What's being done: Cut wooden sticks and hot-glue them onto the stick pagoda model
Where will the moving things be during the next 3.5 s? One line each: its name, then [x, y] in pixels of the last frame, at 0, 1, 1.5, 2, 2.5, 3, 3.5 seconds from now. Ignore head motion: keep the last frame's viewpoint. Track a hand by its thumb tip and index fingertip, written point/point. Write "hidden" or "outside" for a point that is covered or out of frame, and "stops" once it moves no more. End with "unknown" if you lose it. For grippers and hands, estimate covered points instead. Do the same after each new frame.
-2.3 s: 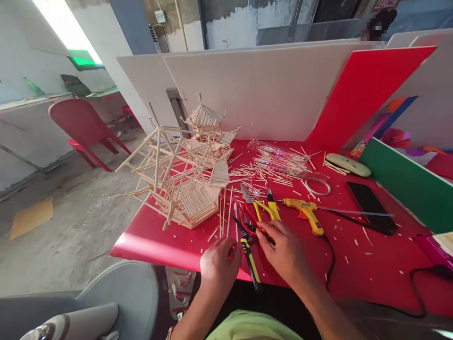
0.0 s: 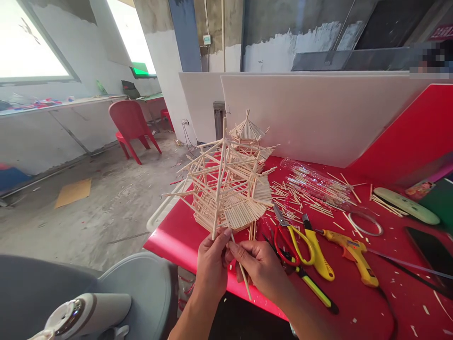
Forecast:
red and yellow handled snips: [288, 234] [304, 229] [313, 285] [309, 289] [317, 295] [309, 245] [294, 240]
thin wooden stick: [241, 265] [297, 266] [303, 270] [310, 275] [317, 280] [278, 297] [250, 282]
left hand: [231, 231]/[228, 238] [280, 258]/[275, 256] [285, 266]/[284, 275] [279, 265]/[289, 271] [286, 270]/[291, 275] [263, 252]/[261, 252] [247, 253]/[243, 247]
right hand: [229, 244]/[227, 265] [293, 245]/[301, 219] [299, 304]/[293, 262] [298, 317]/[292, 267] [303, 302]/[297, 267] [308, 252]/[313, 235] [297, 250]/[300, 240]

